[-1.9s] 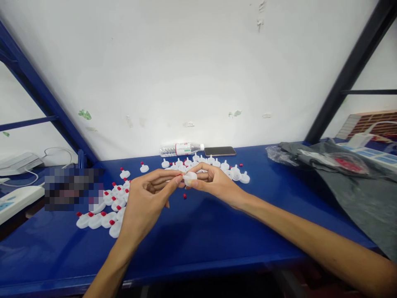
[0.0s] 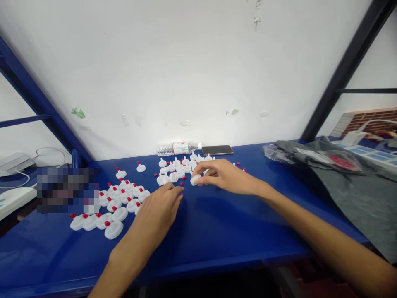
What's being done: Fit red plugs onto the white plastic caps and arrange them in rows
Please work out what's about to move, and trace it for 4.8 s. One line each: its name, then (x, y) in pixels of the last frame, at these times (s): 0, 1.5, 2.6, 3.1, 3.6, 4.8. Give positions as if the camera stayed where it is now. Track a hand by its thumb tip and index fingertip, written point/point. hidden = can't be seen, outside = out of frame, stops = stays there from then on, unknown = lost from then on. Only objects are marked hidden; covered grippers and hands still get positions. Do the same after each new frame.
white plastic cap: (196, 180) (189, 184) (142, 178) hidden hidden (142, 178)
white plastic cap: (224, 180) (224, 180) (224, 180) (215, 180) (199, 178) (190, 184)
small red plug: (182, 195) (184, 178) hidden hidden hidden hidden
left hand: (178, 195)/(183, 193) (185, 178)/(184, 177) (139, 179)/(142, 177) (153, 176)/(155, 176) (160, 170)/(163, 171) (181, 186)/(184, 183)
right hand: (196, 182)/(195, 182) (192, 191)/(194, 176) (200, 160)/(198, 163) (207, 180)/(213, 175) (199, 186)/(194, 171) (189, 198)/(185, 177)

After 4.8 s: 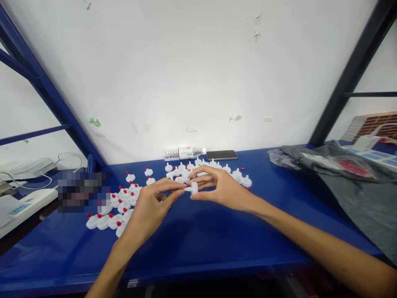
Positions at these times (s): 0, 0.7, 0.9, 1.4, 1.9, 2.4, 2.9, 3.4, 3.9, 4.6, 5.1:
white plastic cap: (194, 189) (158, 178) (157, 183) (158, 189) stops
white plastic cap: hidden hidden hidden hidden hidden (201, 171) (202, 171) (205, 173) (202, 174) (163, 174) (161, 181)
small red plug: (186, 189) (186, 189) (186, 189) (186, 189) (186, 189) (186, 189) (188, 189) (192, 182) (197, 173) hidden hidden
left hand: (185, 190)/(189, 187) (157, 174)/(157, 172) (156, 177)/(157, 178) (156, 185)/(159, 179) (164, 177)/(165, 179) (197, 165)/(198, 170) (186, 187)/(187, 188) (187, 177)/(189, 178) (198, 171)/(200, 172) (160, 170)/(161, 169) (157, 177)/(160, 176)
right hand: (193, 201)/(189, 181) (195, 175)/(191, 168) (196, 175)/(193, 170) (197, 176)/(194, 173) (199, 175)/(195, 174) (198, 174)/(196, 168) (201, 176)/(200, 168) (204, 178)/(202, 171) (199, 179)/(198, 170) (208, 171)/(204, 170) (210, 180)/(208, 176)

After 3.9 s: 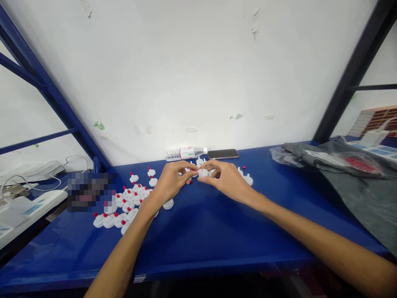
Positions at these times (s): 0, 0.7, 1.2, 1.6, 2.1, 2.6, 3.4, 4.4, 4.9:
white plastic cap: (203, 173) (165, 174) (163, 180) stops
white plastic cap: hidden hidden hidden hidden (212, 177) (211, 170) (202, 161) (162, 174) (162, 174)
small red plug: hidden hidden hidden (215, 185) (215, 185) (208, 176) (198, 163) hidden hidden
left hand: (199, 171)/(201, 171) (162, 170)/(163, 169) (160, 177)/(162, 176) (161, 177)/(164, 173) (185, 168)/(187, 171) (206, 191)/(208, 193) (201, 164)/(200, 164) (161, 171)/(163, 171) (163, 173)/(165, 172)
right hand: (200, 178)/(199, 170) (209, 171)/(204, 169) (211, 179)/(209, 175) (212, 168)/(210, 163) (209, 170)/(213, 181) (210, 165)/(207, 170) (205, 163)/(202, 156) (205, 162)/(203, 163) (204, 166)/(201, 168)

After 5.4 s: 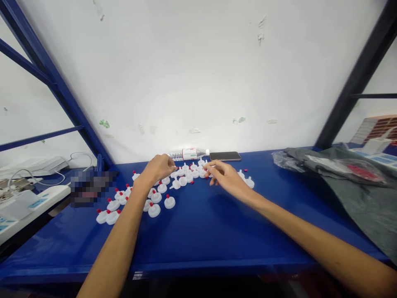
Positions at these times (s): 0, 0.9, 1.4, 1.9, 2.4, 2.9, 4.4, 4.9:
left hand: (174, 169)/(174, 169) (200, 167)/(201, 168) (194, 176)/(194, 180) (191, 180)/(194, 182) (200, 163)/(201, 164) (203, 166)/(205, 165) (184, 175)/(179, 176) (186, 182)/(179, 184)
right hand: (208, 167)/(204, 170) (203, 176)/(202, 161) (205, 170)/(203, 165) (203, 174)/(204, 170) (203, 176)/(207, 174) (202, 173)/(206, 172) (209, 171)/(205, 171) (210, 172)/(204, 172)

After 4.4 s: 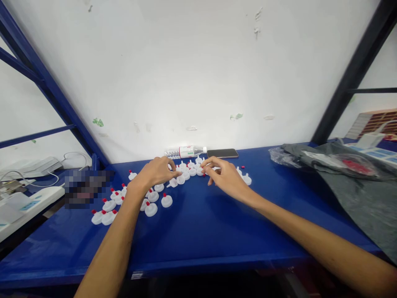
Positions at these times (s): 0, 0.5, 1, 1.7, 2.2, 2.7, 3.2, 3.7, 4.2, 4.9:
white plastic cap: hidden hidden (198, 174) (202, 171) (200, 170) (201, 167) (169, 183) stops
left hand: (180, 173)/(175, 174) (183, 180)/(176, 182) (202, 171)/(199, 177) (173, 182)/(176, 183) (200, 165)/(200, 166) (201, 163)/(200, 163) (167, 178)/(169, 179) (172, 177)/(177, 178) (177, 180)/(180, 181) (190, 181)/(193, 181)
right hand: (206, 168)/(202, 169) (206, 170)/(201, 170) (195, 180)/(190, 174) (199, 174)/(195, 169) (197, 176)/(205, 171) (199, 166)/(202, 167) (200, 179)/(197, 175) (198, 187)/(193, 181) (197, 188)/(192, 181) (195, 187)/(200, 181)

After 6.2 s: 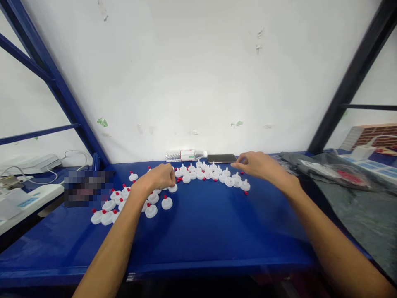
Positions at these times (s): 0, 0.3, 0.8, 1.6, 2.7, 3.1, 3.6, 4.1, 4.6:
white plastic cap: (245, 185) (246, 186) (221, 199) (208, 181) (199, 181) (177, 196) (171, 196) stops
white plastic cap: (229, 182) (229, 182) (229, 182) (229, 182) (229, 182) (229, 182) (229, 182) (228, 181) (213, 179)
left hand: (171, 186)/(172, 188) (176, 175)/(177, 178) (177, 181)/(179, 181) (208, 175)/(211, 177) (199, 177)/(201, 177) (173, 191)/(178, 194) (177, 186)/(176, 187) (179, 176)/(181, 178) (176, 179)/(179, 180)
right hand: (233, 165)/(238, 167) (246, 184)/(247, 183) (217, 196)/(222, 197) (206, 186)/(206, 183) (203, 177)/(202, 167) (219, 160)/(216, 159) (225, 175)/(229, 173) (228, 180)/(227, 178) (212, 179)/(213, 178)

